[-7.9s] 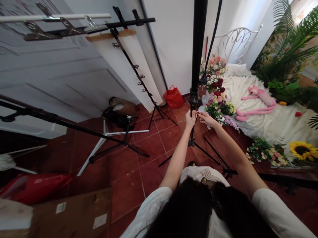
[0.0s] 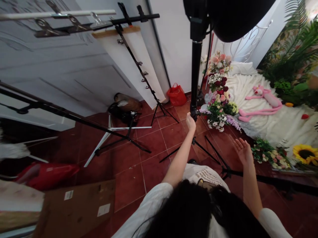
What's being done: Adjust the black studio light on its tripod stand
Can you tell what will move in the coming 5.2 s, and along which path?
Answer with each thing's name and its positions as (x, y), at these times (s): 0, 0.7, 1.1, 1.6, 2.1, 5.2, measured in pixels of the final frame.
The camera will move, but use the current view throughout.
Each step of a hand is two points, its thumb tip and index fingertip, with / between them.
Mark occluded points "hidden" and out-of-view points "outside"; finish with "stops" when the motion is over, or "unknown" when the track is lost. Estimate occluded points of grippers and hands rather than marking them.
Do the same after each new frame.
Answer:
black studio light with round reflector on tripod stand: (194, 96) (210, 121) stops
boxy black studio light on tripod stand: (293, 186) (293, 186) (293, 186) outside outside outside
left hand: (187, 113)/(193, 114) (265, 148)/(266, 148) outside outside/(304, 194) outside/(302, 194) (294, 174)/(291, 181)
right hand: (244, 140)/(240, 139) (276, 181)/(272, 179) (280, 197)/(277, 198) (285, 207)/(280, 206) (288, 194)/(281, 195) (300, 173)/(310, 179)

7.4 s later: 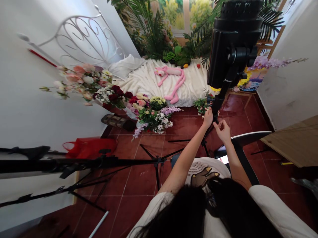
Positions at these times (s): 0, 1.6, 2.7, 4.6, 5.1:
black studio light with round reflector on tripod stand: (82, 164) (82, 164) (82, 164) outside (0, 165)
boxy black studio light on tripod stand: (224, 89) (223, 89) (206, 121) stops
left hand: (210, 103)/(218, 113) (212, 103)/(218, 111) (84, 171)/(93, 161) (78, 159)/(93, 156) (80, 159)/(93, 157)
right hand: (215, 122)/(220, 127) (214, 121)/(223, 126) (184, 130)/(193, 135) (70, 158)/(85, 157) (93, 153)/(103, 154)

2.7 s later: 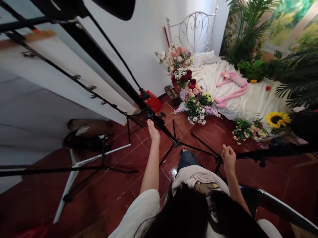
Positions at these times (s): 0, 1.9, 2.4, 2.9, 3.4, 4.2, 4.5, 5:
black studio light with round reflector on tripod stand: (137, 99) (141, 93) (141, 94) (143, 93) (144, 93) (143, 93) (143, 93) (142, 91)
left hand: (149, 120)/(154, 117) (151, 111)/(156, 113) (152, 111)/(156, 114) (153, 110)/(156, 112) (152, 111)/(158, 114) (152, 111)/(157, 115) (153, 110)/(157, 113) (158, 113)/(154, 111)
right hand: (224, 145)/(227, 156) (150, 107)/(156, 113) (158, 112)/(161, 116) (154, 111)/(162, 116) (157, 111)/(164, 116) (163, 117)/(162, 116) (160, 120)/(154, 107) (132, 108)/(139, 110)

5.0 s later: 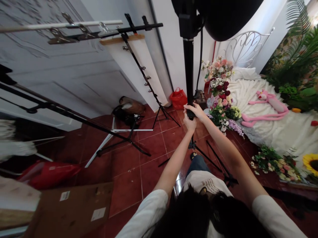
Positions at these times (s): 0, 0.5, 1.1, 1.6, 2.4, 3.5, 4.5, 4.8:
black studio light with round reflector on tripod stand: (190, 93) (190, 82) (189, 86) (189, 88) (190, 87) (189, 88) (190, 86) (190, 85)
right hand: (182, 105)/(185, 108) (178, 94)/(186, 100) (196, 109)/(194, 108) (198, 121)/(195, 117) (196, 113)/(196, 114) (199, 114)/(194, 117) (206, 130)/(204, 134) (222, 139)/(219, 141)

